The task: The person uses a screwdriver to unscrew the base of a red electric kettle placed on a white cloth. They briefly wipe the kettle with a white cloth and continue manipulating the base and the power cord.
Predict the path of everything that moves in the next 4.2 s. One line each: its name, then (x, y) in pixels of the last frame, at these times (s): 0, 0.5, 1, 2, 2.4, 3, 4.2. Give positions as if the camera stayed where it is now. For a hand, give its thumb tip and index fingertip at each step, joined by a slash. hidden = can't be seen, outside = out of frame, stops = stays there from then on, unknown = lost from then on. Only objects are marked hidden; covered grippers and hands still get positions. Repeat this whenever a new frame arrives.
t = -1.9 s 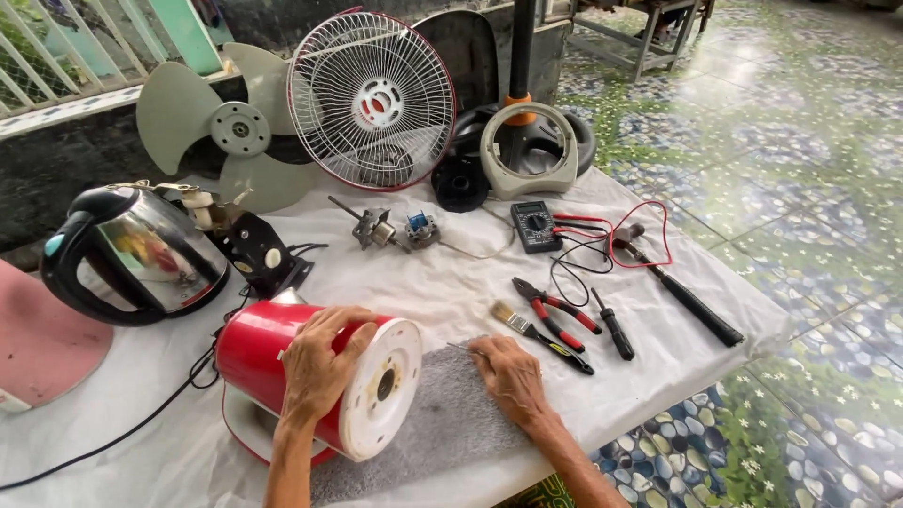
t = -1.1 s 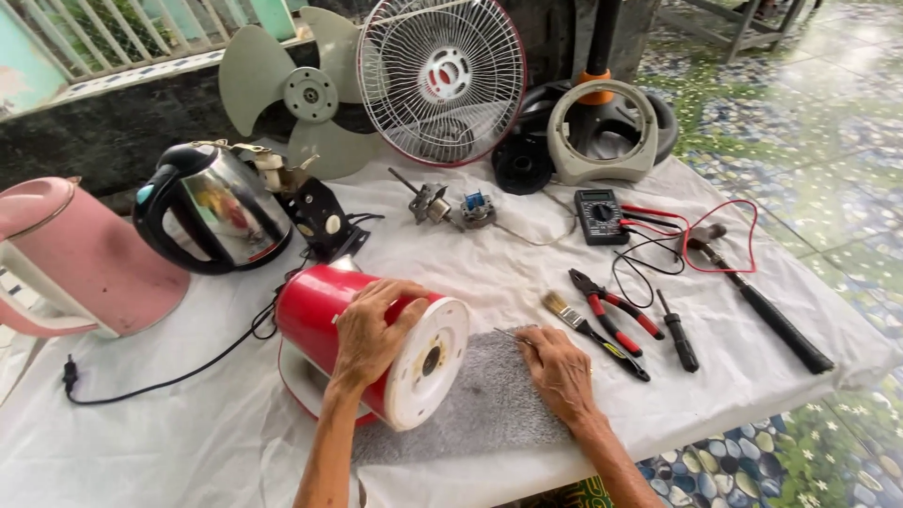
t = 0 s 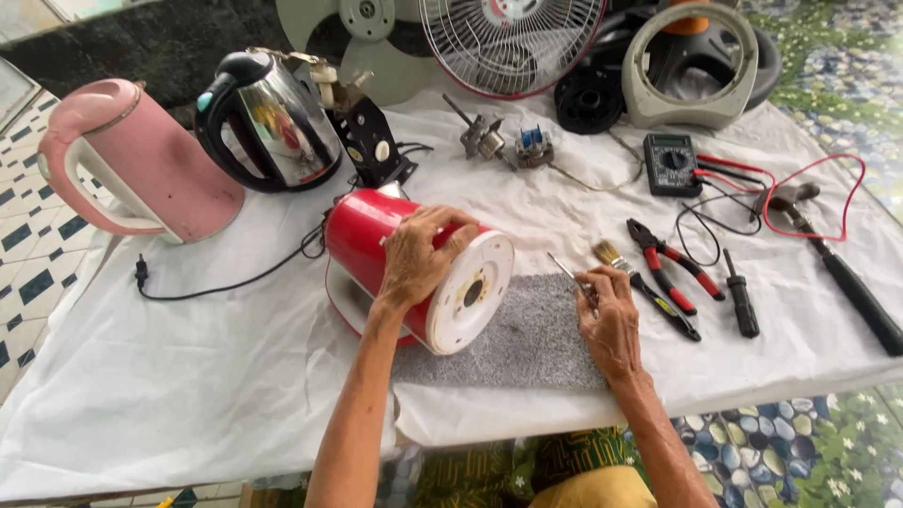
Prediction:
clear-handled screwdriver: (576, 281) (578, 293) (567, 299) (532, 311) (528, 310) stops
right hand: (578, 293)/(580, 278) (573, 300)/(572, 286) (564, 309)/(565, 294) (530, 320)/(529, 303) (526, 318)/(526, 303) (526, 316)/(525, 301) (525, 310)/(529, 303)

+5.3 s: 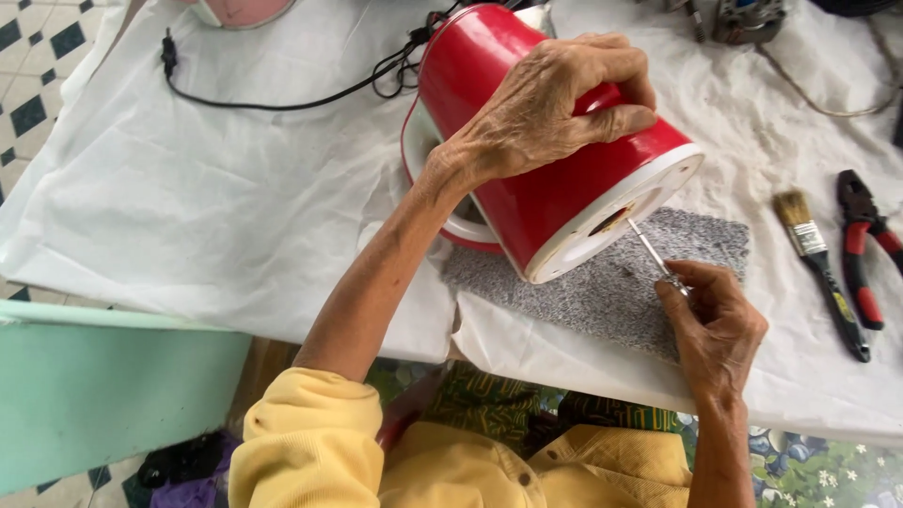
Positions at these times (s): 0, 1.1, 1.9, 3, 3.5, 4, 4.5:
red electric kettle: (543, 144) (573, 141) (529, 160) stops
clear-handled screwdriver: (666, 272) (679, 267) (662, 268) (666, 271) (672, 266) (647, 304) (647, 304)
white rag with pink stripe: hidden hidden hidden (295, 263) (369, 289) (330, 310) (272, 346)
left hand: (647, 113)/(634, 117) (569, 171)/(578, 138) (433, 356)/(424, 330) (257, 298)/(254, 283) (408, 374)/(369, 362) (280, 319)/(298, 294) (183, 364)/(179, 320)
right hand: (664, 283)/(673, 268) (665, 281)/(675, 263) (667, 274)/(677, 259) (667, 279)/(677, 261) (676, 274)/(689, 259) (497, 347)/(507, 298) (415, 374)/(386, 376)

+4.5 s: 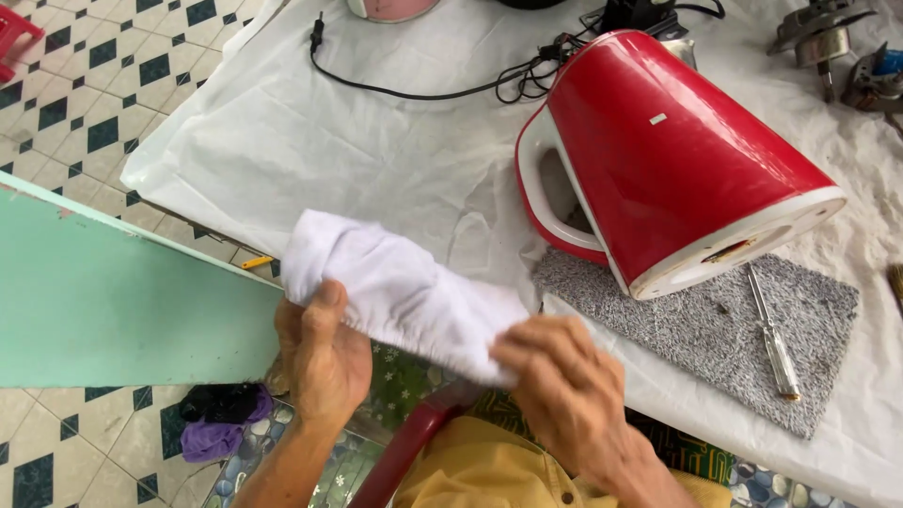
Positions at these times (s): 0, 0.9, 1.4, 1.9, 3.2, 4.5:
red electric kettle: (674, 167) (674, 167) (674, 167) (674, 167) (674, 167) (698, 170)
white rag with pink stripe: (402, 296) (521, 444) (562, 373) (614, 387) (505, 320) (559, 277)
left hand: (332, 292)/(332, 255) (449, 413)/(465, 279) (584, 396)/(584, 337) (608, 395)/(614, 341) (445, 292)/(454, 282) (893, 195)/(896, 159)
right hand: (517, 355)/(493, 349) (535, 377)/(500, 364) (598, 363)/(579, 354) (649, 378)/(624, 375) (557, 312)/(605, 235) (713, 342)/(725, 313)

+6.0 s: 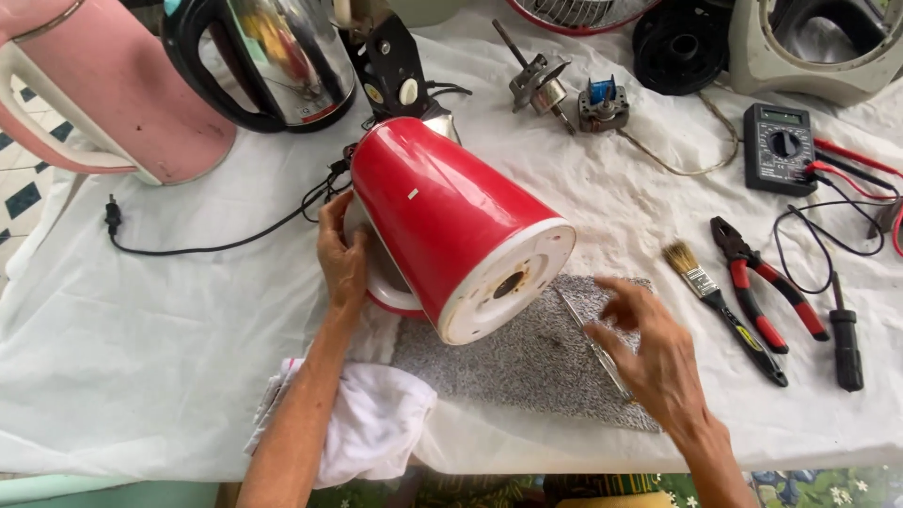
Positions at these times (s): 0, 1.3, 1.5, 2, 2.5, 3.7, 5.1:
clear-handled screwdriver: (595, 346) (628, 336) (630, 336) (638, 338) (634, 339) (633, 342) (633, 333)
left hand: (362, 230)/(349, 193) (344, 202)/(348, 181) (338, 202)/(342, 182) (324, 214)/(329, 202) (331, 215)/(337, 203) stops
right hand: (586, 329)/(600, 281) (629, 358)/(626, 323) (632, 359)/(628, 326) (640, 359)/(635, 325) (639, 362)/(635, 327) (640, 367)/(636, 337) (645, 354)/(636, 324)

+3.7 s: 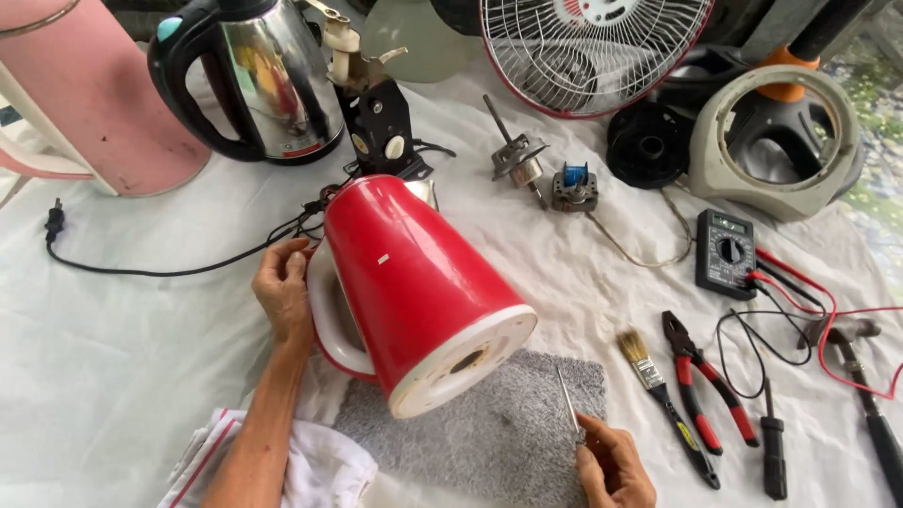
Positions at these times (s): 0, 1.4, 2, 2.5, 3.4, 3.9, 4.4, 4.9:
clear-handled screwdriver: (576, 423) (574, 415) (566, 432) (558, 425) (571, 422) (569, 425) (564, 428) (535, 424)
right hand: (580, 449)/(579, 418) (586, 437)/(580, 404) (569, 441)/(563, 410) (572, 446)/(564, 413) (580, 444)/(577, 408) (578, 443)/(572, 412) (563, 443)/(569, 409) (535, 436)/(535, 407)

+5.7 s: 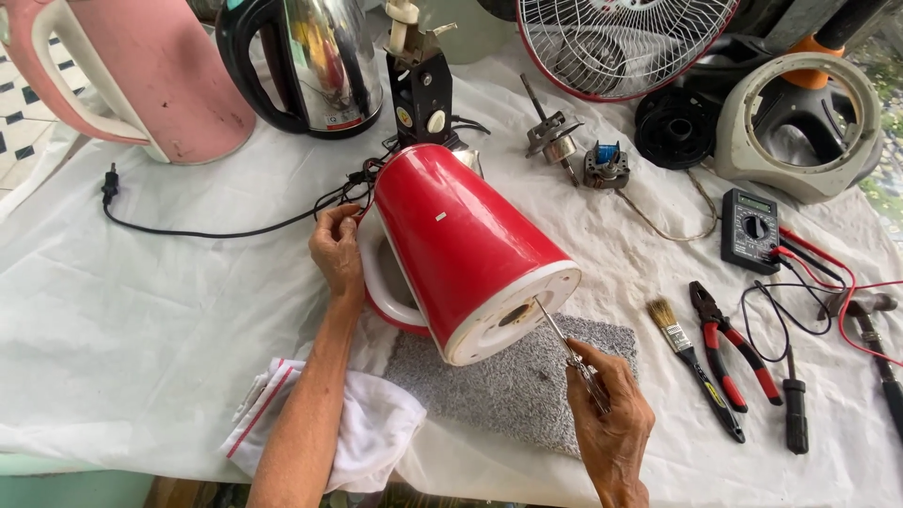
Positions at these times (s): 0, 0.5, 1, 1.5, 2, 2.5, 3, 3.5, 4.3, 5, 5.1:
clear-handled screwdriver: (574, 358) (581, 391) (589, 394) (583, 372) (582, 368) (578, 364) (569, 363) (570, 357) (576, 352) (571, 358) (572, 360)
left hand: (348, 221)/(357, 207) (346, 220)/(352, 207) (465, 196)/(479, 191) (532, 191)/(529, 201) (537, 202)/(533, 205) (534, 202)/(530, 207) (533, 205)/(530, 207) (542, 214)/(521, 225) stops
right hand: (571, 370)/(573, 346) (575, 401)/(575, 375) (584, 408)/(585, 374) (578, 384)/(579, 354) (577, 376)/(576, 349) (575, 377)/(574, 350) (574, 377)/(568, 349) (571, 370)/(568, 344) (568, 362)/(580, 353) (577, 356)/(579, 340) (563, 364)/(578, 341)

